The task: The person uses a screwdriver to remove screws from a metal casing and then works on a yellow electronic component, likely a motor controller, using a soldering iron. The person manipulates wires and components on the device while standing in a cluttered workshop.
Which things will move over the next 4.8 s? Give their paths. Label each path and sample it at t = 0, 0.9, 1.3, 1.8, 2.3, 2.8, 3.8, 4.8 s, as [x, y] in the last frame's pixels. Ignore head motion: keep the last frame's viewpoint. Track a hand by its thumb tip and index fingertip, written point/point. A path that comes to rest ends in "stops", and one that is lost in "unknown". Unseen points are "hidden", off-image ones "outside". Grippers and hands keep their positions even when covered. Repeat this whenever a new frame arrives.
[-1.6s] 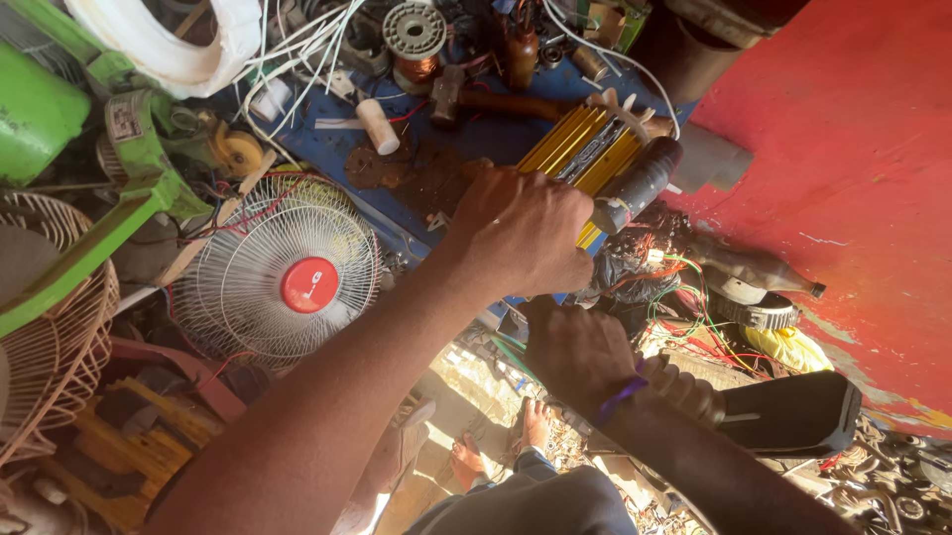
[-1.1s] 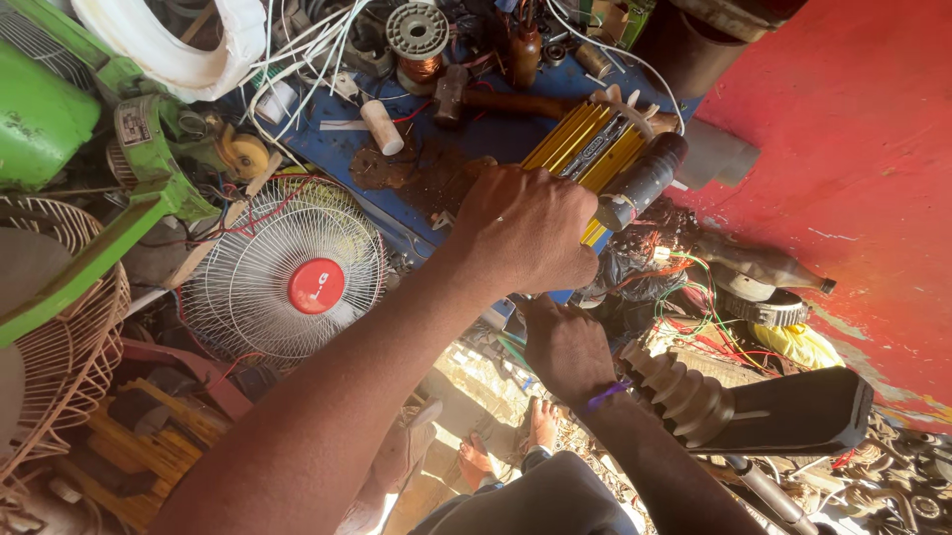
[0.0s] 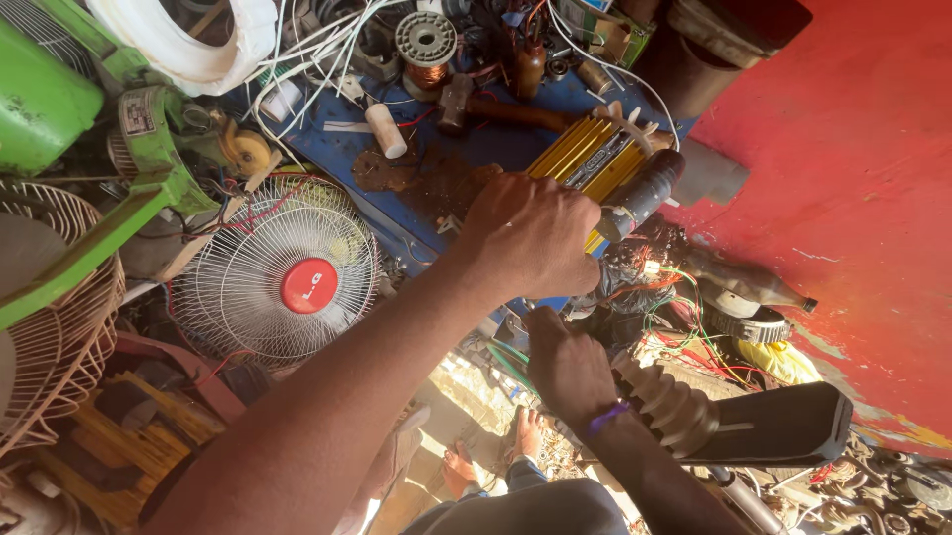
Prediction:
right hand: [536, 333]/[531, 323] [547, 335]/[548, 327] [525, 322]/[524, 319] [546, 333]/[544, 323] [535, 330]/[529, 324] [538, 326]/[532, 312] [532, 323]/[536, 319] [540, 329]/[550, 330]

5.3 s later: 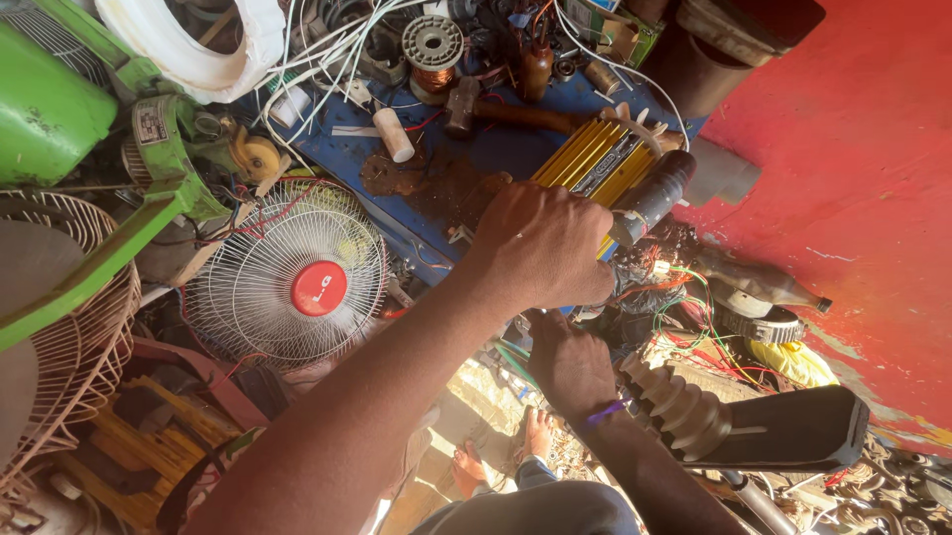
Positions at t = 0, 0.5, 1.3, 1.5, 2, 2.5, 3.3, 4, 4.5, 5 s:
right hand: [537, 328]/[545, 320] [538, 330]/[540, 318] [535, 330]/[533, 324] [533, 333]/[527, 324] [536, 331]/[532, 318] [553, 345]/[556, 340] [541, 330]/[545, 330] [548, 338]/[554, 328] [540, 342]/[540, 332] [529, 328]/[534, 326]

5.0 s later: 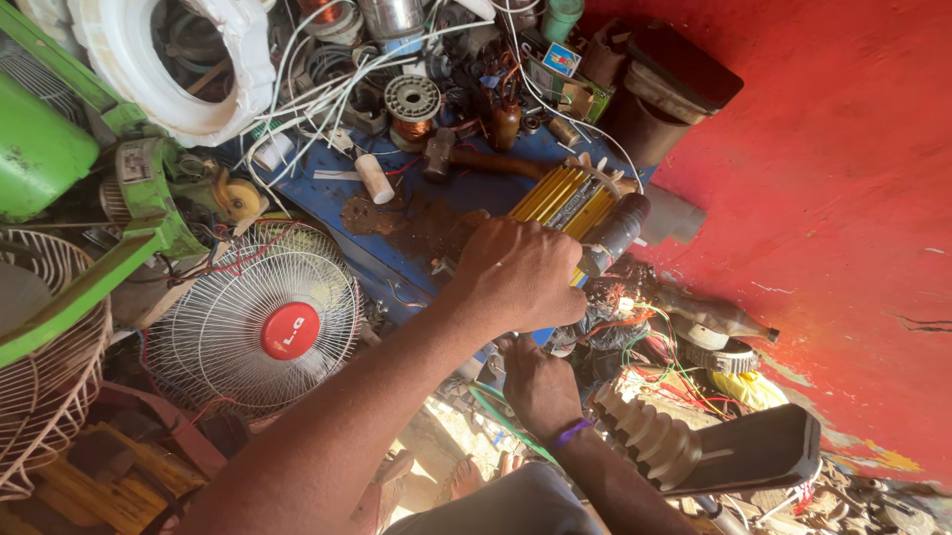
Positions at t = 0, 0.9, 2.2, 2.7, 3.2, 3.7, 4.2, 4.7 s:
right hand: [508, 355]/[512, 353] [515, 358]/[517, 353] [517, 365]/[521, 364] [521, 360]/[521, 353] [519, 361]/[520, 355] [521, 349]/[516, 365] [528, 346]/[540, 361] [532, 367]/[523, 364]

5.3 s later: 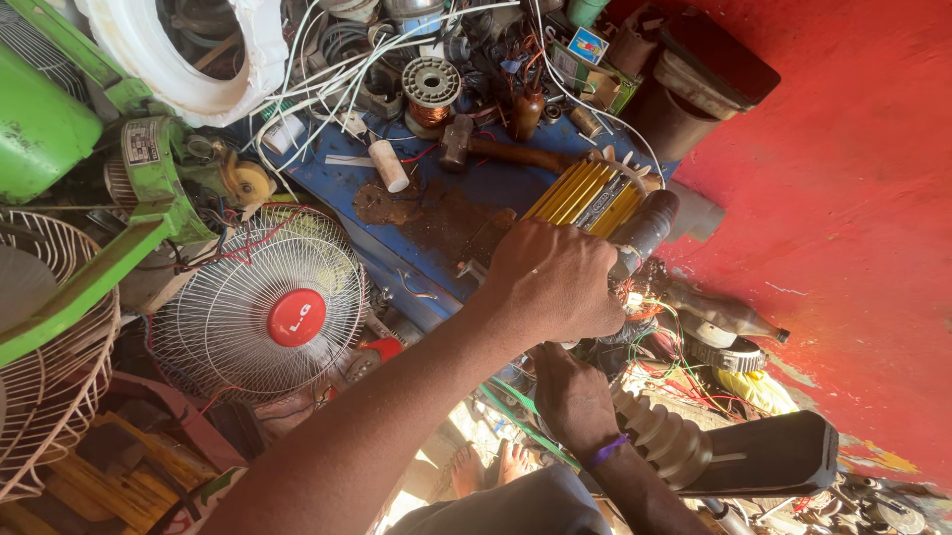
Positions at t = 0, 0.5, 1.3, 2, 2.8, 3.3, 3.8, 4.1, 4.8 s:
right hand: [538, 360]/[537, 363] [540, 362]/[541, 362] [544, 364]/[547, 363] [534, 350]/[534, 343] [534, 360]/[532, 352] [554, 360]/[559, 354] [530, 353]/[535, 349] [530, 352]/[534, 342] [550, 373]/[555, 366]

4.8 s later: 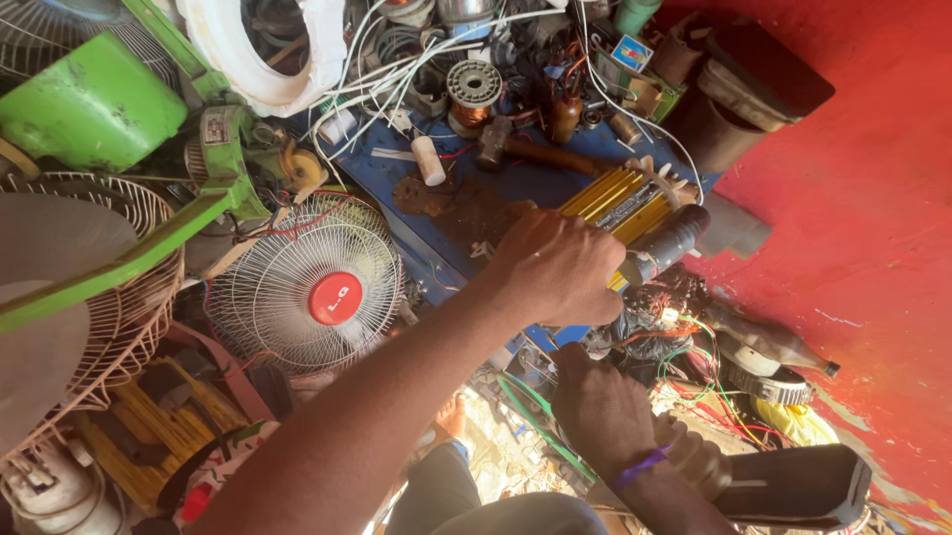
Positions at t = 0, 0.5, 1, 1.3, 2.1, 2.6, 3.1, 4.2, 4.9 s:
right hand: [560, 365]/[565, 360] [543, 356]/[537, 342] [545, 352]/[545, 348] [546, 351]/[560, 344] [539, 346]/[546, 350] [547, 351]/[551, 351] [555, 366]/[554, 358] [552, 361]/[567, 360] [536, 350]/[539, 350]

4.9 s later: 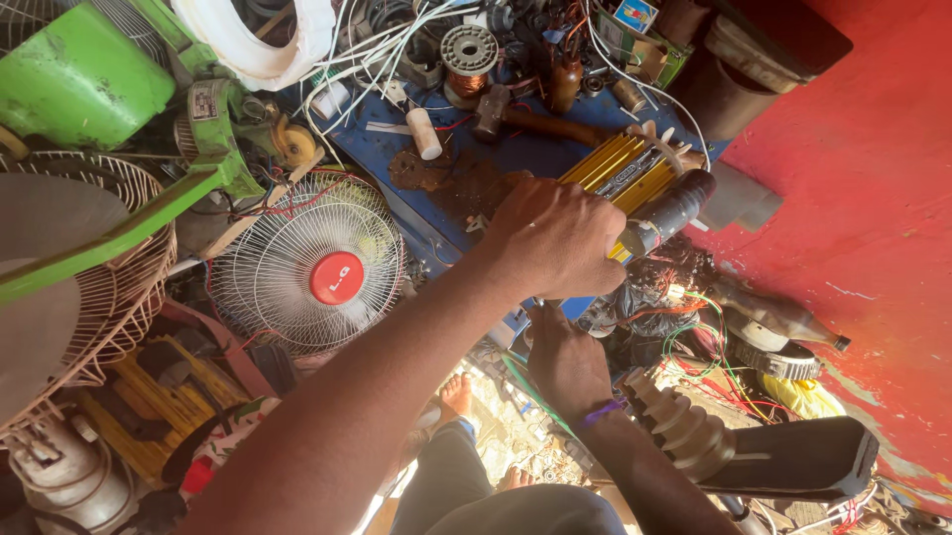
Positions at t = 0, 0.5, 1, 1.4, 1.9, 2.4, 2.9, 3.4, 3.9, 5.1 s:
right hand: [534, 325]/[537, 325] [540, 327]/[542, 323] [547, 316]/[561, 324] [549, 343]/[548, 333] [541, 329]/[543, 325] [557, 349]/[554, 336] [545, 328]/[545, 321] [551, 343]/[559, 340] [540, 325]/[543, 317] [541, 318]/[551, 327]

